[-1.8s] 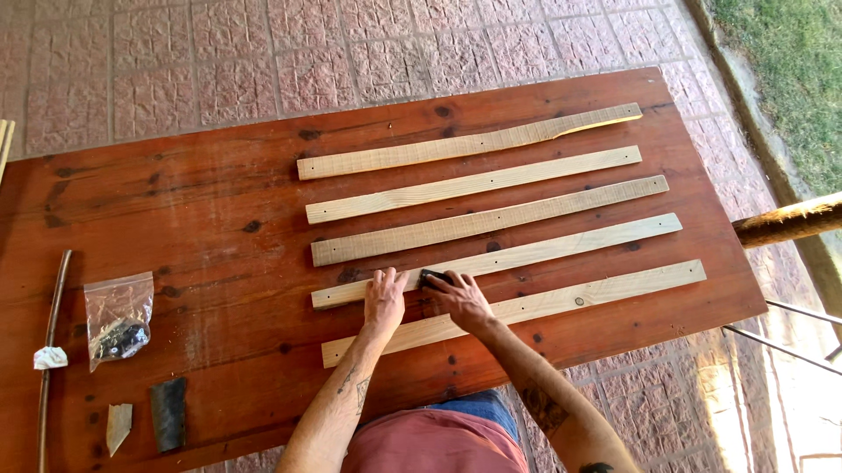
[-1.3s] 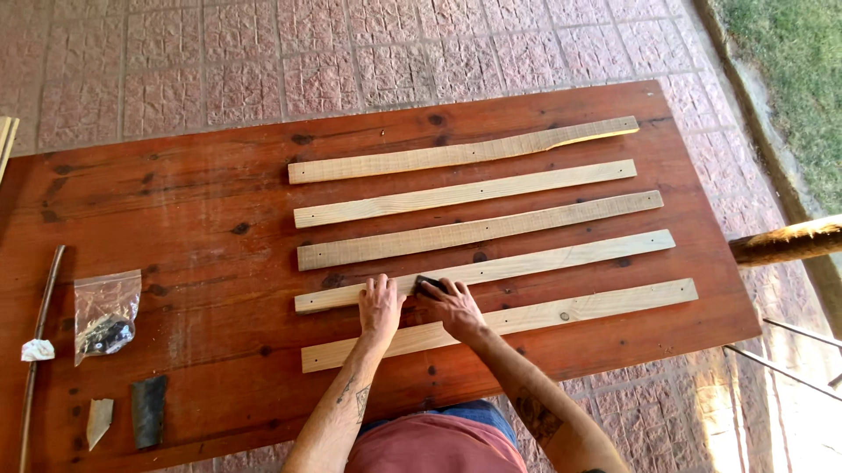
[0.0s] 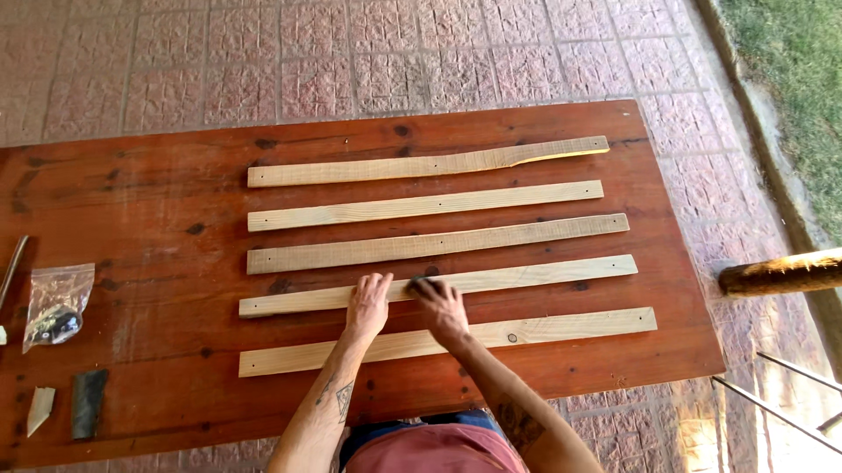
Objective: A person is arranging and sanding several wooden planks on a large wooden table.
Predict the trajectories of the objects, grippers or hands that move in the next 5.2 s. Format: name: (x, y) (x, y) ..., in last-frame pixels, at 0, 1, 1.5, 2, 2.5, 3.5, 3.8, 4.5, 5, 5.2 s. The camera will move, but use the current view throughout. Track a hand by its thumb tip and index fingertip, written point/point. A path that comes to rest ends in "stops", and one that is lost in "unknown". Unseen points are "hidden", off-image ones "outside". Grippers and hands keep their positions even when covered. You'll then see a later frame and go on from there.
dark folded sandpaper: (422, 286) (440, 282) (426, 292) (454, 285) (482, 280) (523, 272) (529, 272) (553, 272) (571, 273) (568, 274)
left hand: (383, 300)/(388, 280) (389, 304)/(394, 285) (389, 304)/(395, 284) (398, 307)/(396, 286) (443, 301)/(447, 291) (479, 298)/(484, 276) (490, 296)/(497, 275) (511, 293)/(514, 272) stops
right hand: (427, 310)/(409, 292) (447, 304)/(429, 289) (432, 316)/(409, 296) (457, 306)/(442, 287) (487, 303)/(471, 285) (529, 293)/(512, 277) (537, 294)/(518, 279) (565, 292)/(543, 278) (574, 294)/(558, 279) (578, 298)/(556, 282)

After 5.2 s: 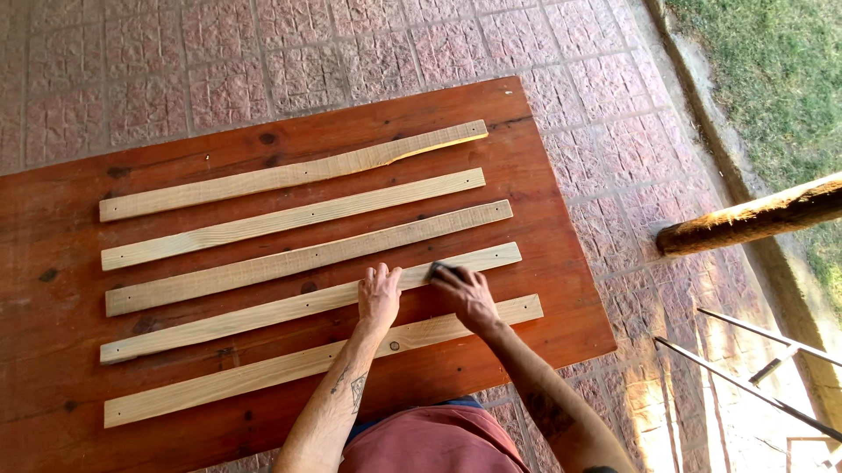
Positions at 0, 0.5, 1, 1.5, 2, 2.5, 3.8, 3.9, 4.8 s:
dark folded sandpaper: (443, 271) (484, 257) (503, 252) (520, 248) (524, 260) (501, 289) (120, 420) (98, 425) (103, 409)
left hand: (397, 293)/(398, 275) (399, 292)/(399, 273) (433, 283)/(442, 264) (441, 282)/(451, 269) (442, 282)/(452, 269) (432, 293)/(443, 266) (107, 435)/(83, 399) (103, 430)/(91, 397) (101, 427)/(94, 400)
right hand: (455, 295)/(431, 280) (487, 283)/(469, 260) (510, 277)/(492, 256) (521, 272)/(510, 251) (528, 291)/(514, 265) (510, 319)/(494, 293) (158, 442)/(105, 437) (128, 446)/(88, 442) (127, 424)/(99, 424)

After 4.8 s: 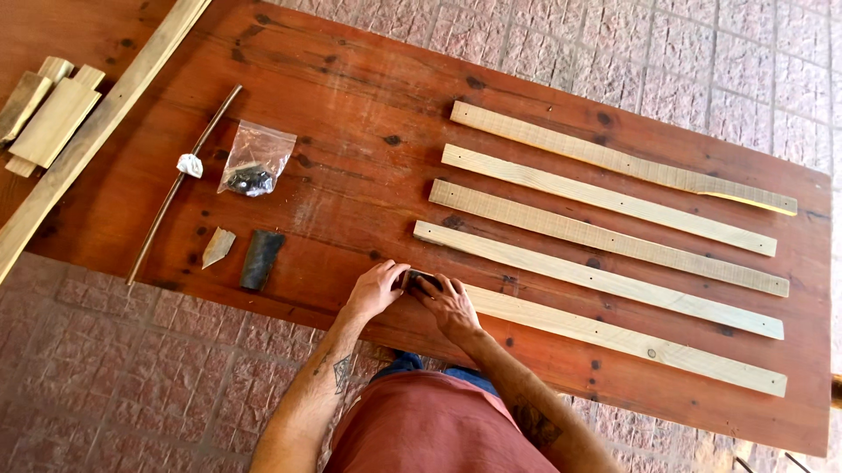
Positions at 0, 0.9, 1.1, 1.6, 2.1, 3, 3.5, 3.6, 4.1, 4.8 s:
dark folded sandpaper: (420, 281) (432, 285) (448, 280) (461, 288) (476, 286) (477, 298) (497, 297) (475, 303) (485, 305) (521, 304)
left hand: (401, 293)/(408, 269) (398, 293)/(404, 272) (396, 292)/(404, 269) (420, 298)/(430, 278) (419, 298)/(431, 278) (419, 299)/(428, 282) (419, 299)/(428, 283) (419, 299)/(428, 282) (451, 310)/(464, 284) (452, 308)/(466, 287)
right hand: (434, 303)/(412, 291) (440, 308)/(421, 291) (454, 302)/(437, 286) (467, 314)/(450, 293) (482, 316)/(467, 289) (484, 326)/(463, 304) (497, 325)/(486, 298) (482, 331)/(461, 309) (489, 329)/(472, 309) (512, 340)/(511, 305)

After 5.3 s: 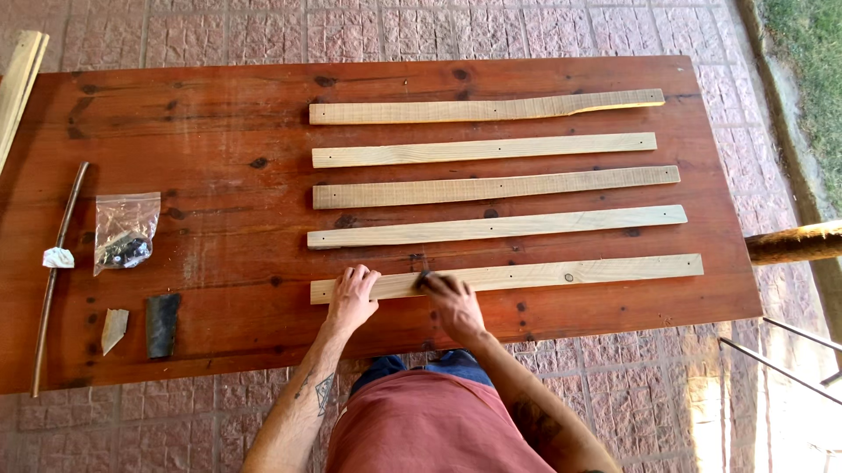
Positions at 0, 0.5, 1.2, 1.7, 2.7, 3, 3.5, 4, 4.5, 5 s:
dark folded sandpaper: (433, 282) (428, 293) (462, 275) (464, 280) (492, 277) (503, 275) (501, 274) (501, 284) (529, 276) (559, 264)
left hand: (372, 303)/(377, 279) (377, 304)/(388, 276) (423, 300)/(427, 275) (437, 301)/(444, 272) (451, 297)/(461, 275) (450, 296)/(462, 275) (452, 293)/(460, 275) (463, 290)/(467, 271) (483, 291)/(486, 269) (501, 294)/(505, 270)
right hand: (433, 307)/(418, 287) (441, 316)/(418, 304) (472, 299)/(453, 281) (479, 302)/(456, 288) (504, 301)/(482, 282) (510, 301)/(493, 280) (510, 298)/(490, 278) (513, 307)/(489, 290) (531, 302)/(518, 280) (570, 292)/(551, 271)

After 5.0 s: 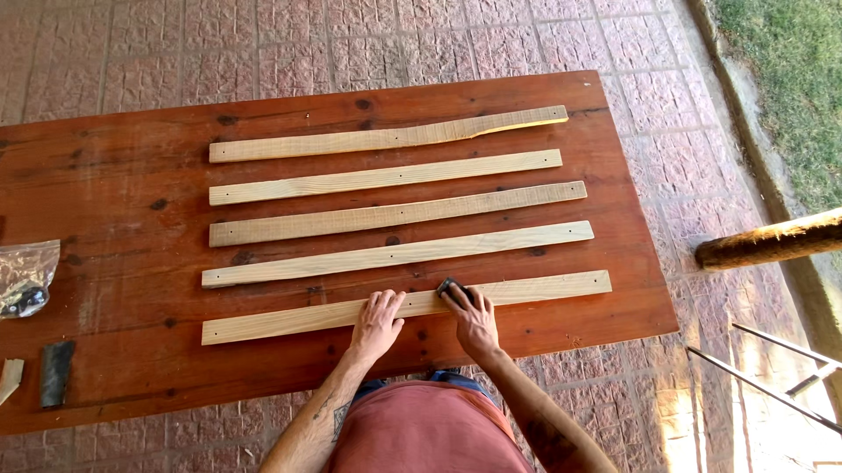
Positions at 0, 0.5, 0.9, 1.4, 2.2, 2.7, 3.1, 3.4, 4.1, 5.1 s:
dark folded sandpaper: (451, 289) (440, 306) (445, 303) (451, 305) (484, 286) (460, 304) (485, 298) (503, 295) (539, 283) (542, 294)
left hand: (400, 322)/(402, 298) (408, 318)/(407, 298) (416, 319)/(415, 292) (429, 321)/(432, 294) (426, 318)/(430, 294) (427, 318)/(432, 295) (446, 319)/(449, 281) (475, 315)/(480, 289) (480, 309)/(482, 287) (505, 308)/(508, 285)
right hand: (463, 318)/(444, 296) (452, 331)/(427, 315) (458, 325)/(434, 311) (466, 329)/(441, 313) (490, 312)/(475, 290) (476, 328)/(450, 311) (504, 323)/(476, 308) (521, 320)/(495, 304) (551, 310)/(530, 288) (561, 319)/(534, 305)

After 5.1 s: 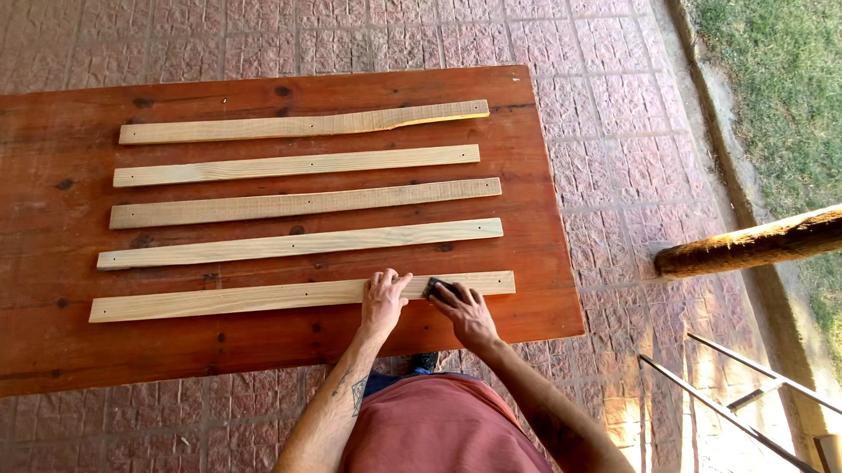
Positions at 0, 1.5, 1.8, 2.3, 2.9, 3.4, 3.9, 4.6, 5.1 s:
dark folded sandpaper: (439, 289) (491, 278) (502, 275) (506, 276) (515, 289) (534, 301) (536, 278) (533, 270) (536, 287)
left hand: (405, 302)/(409, 279) (405, 302)/(409, 278) (404, 302)/(409, 278) (405, 301)/(410, 277) (406, 300)/(410, 277) (407, 301)/(411, 277) (406, 301)/(410, 277) (404, 300)/(408, 277) (273, 310)/(279, 293)
right hand: (457, 315)/(430, 300) (500, 302)/(480, 281) (510, 302)/(493, 278) (514, 307)/(496, 282) (515, 320)/(504, 293) (533, 331)/(525, 304) (534, 308)/(529, 281) (527, 298)/(528, 272) (481, 304)/(475, 276)

